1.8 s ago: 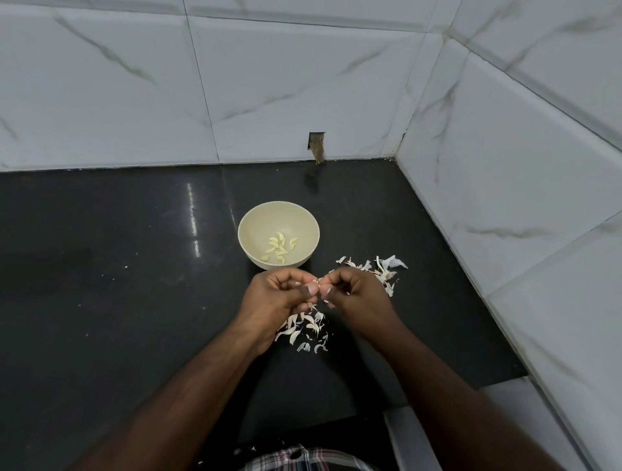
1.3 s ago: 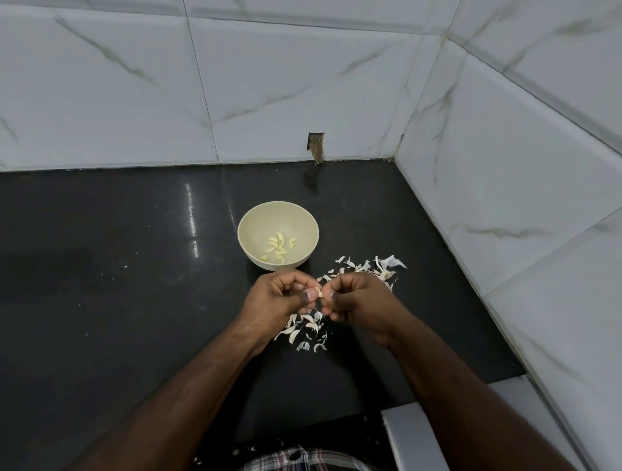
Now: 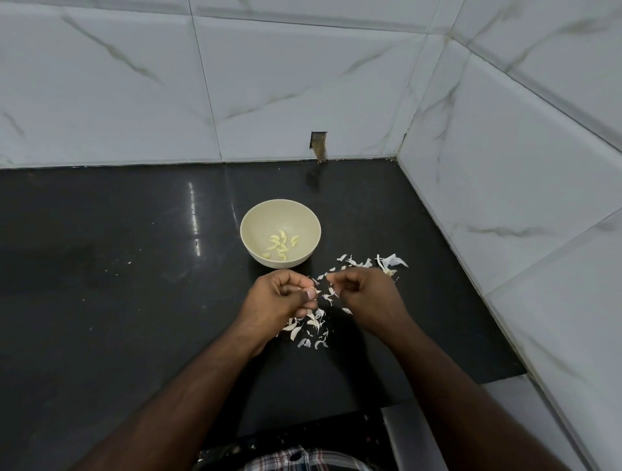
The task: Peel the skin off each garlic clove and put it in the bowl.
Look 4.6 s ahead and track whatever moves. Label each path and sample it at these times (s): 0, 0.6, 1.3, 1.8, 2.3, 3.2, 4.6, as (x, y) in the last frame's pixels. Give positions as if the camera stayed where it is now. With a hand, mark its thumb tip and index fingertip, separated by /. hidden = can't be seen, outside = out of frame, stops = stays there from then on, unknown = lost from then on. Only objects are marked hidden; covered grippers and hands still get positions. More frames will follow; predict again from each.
left hand: (312, 293)/(311, 291) (315, 293)/(313, 291) (318, 292)/(321, 282) (307, 281)/(307, 277) (311, 284)/(312, 279) (321, 291)/(322, 284) (310, 283)/(313, 283)
right hand: (336, 286)/(327, 278) (324, 289)/(317, 293) (326, 290)/(324, 292) (342, 289)/(341, 290) (320, 288)/(316, 278) (326, 289)/(324, 287) (327, 282)/(322, 268)

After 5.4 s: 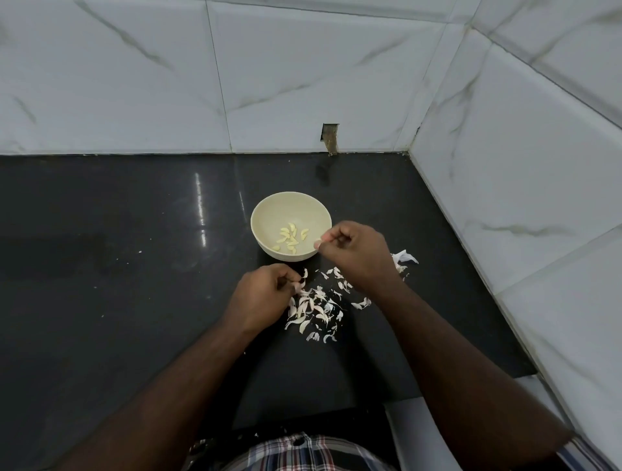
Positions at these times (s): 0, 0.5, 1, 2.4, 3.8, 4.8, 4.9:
small garlic clove: hidden (288, 301) (313, 291) (326, 272) stops
left hand: (295, 282)/(300, 282) (284, 304)/(290, 300) (313, 294)/(311, 288) (320, 276)/(328, 271) (324, 276)/(326, 278) (328, 279)/(328, 272) (328, 279)/(329, 273)
right hand: (318, 243)/(325, 245) (320, 304)/(316, 309) (317, 292)/(316, 285) (332, 278)/(330, 275) (327, 281)/(330, 272) (332, 272)/(328, 270) (332, 272)/(328, 271)

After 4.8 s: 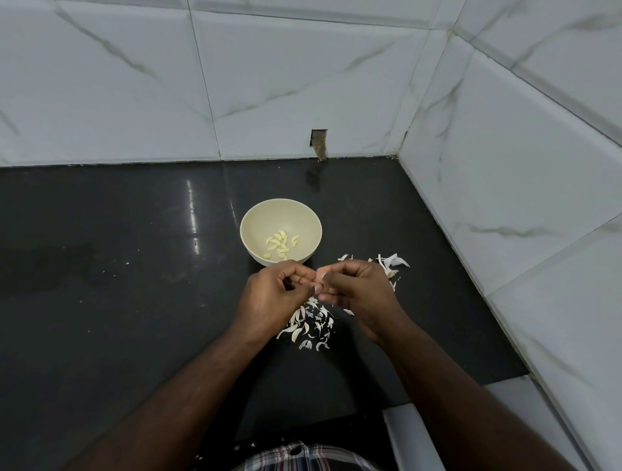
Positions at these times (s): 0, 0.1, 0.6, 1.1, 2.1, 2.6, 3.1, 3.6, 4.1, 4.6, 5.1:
right hand: (322, 278)/(319, 277) (323, 279)/(319, 278) (324, 280)/(319, 280) (329, 293)/(331, 279) (329, 286)/(327, 276) (328, 284)/(326, 276) (323, 287)/(326, 279) (331, 289)/(326, 283) (349, 280)/(343, 273) (320, 282)/(319, 284) (327, 284)/(321, 286)

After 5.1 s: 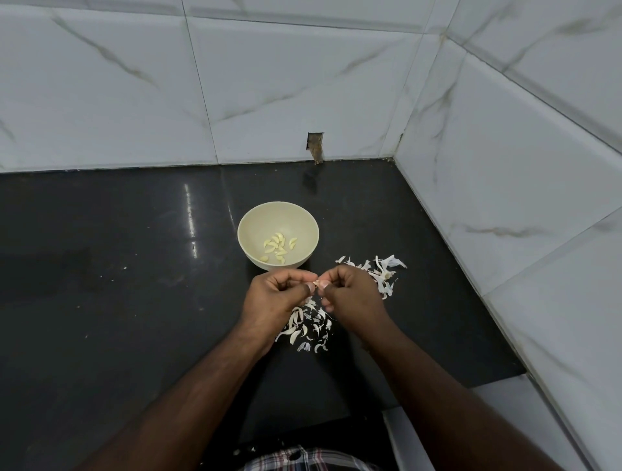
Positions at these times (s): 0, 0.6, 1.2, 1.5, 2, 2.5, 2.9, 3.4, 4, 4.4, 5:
left hand: (313, 288)/(315, 279) (312, 284)/(312, 278) (309, 288)/(311, 277) (312, 283)/(310, 276) (312, 288)/(308, 281) (308, 283)/(305, 276) (307, 282)/(303, 273) (305, 281)/(299, 272) (308, 285)/(305, 274) stops
right hand: (324, 286)/(319, 288) (319, 283)/(317, 287) (320, 299)/(318, 294) (320, 283)/(318, 285) (321, 295)/(318, 293) (324, 284)/(319, 288) (322, 286)/(313, 286) (336, 279)/(328, 271) (315, 285)/(315, 287) stops

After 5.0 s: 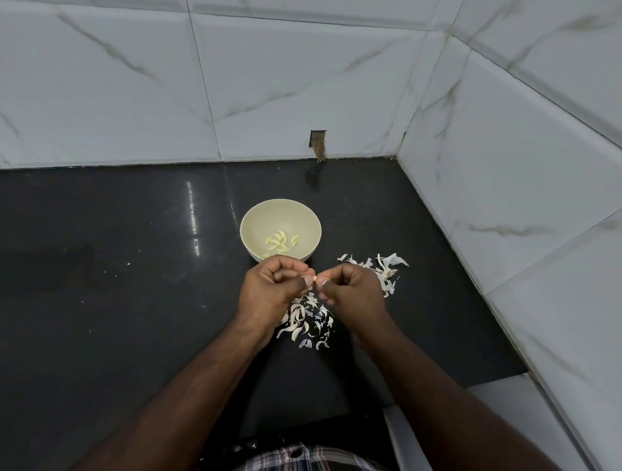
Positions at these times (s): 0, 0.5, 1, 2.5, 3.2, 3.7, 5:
small garlic clove: (314, 279) (314, 277) (311, 273) (312, 275) (282, 246) hidden hidden
left hand: (311, 280)/(306, 271) (310, 279)/(309, 270) (309, 277)/(302, 265) (313, 274)/(306, 261) (282, 247)/(281, 234) (276, 248)/(277, 250) (290, 292)/(292, 290)
right hand: (320, 282)/(318, 283) (322, 283)/(324, 270) (318, 278)/(325, 268) (315, 281)/(310, 266) (340, 277)/(331, 275) (313, 287)/(300, 284) (295, 286)/(295, 278)

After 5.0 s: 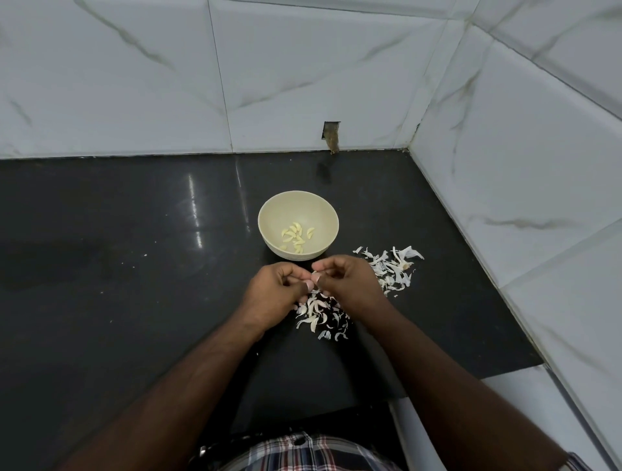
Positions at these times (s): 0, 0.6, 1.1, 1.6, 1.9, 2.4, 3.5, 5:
small garlic clove: (314, 279) (324, 270) (327, 268) (328, 264) (329, 268) (330, 266) (317, 276) (324, 268)
left hand: (310, 284)/(312, 282) (321, 277)/(322, 274) (325, 273)/(326, 269) (324, 269)/(329, 267) (328, 268)/(325, 277) (328, 268)/(329, 267) (316, 275)/(316, 273) (322, 270)/(319, 264)
right hand: (315, 278)/(315, 270) (328, 275)/(326, 270) (330, 273)/(329, 273) (333, 269)/(330, 259) (336, 269)/(332, 264) (329, 274)/(328, 263) (347, 270)/(343, 267) (325, 271)/(324, 266)

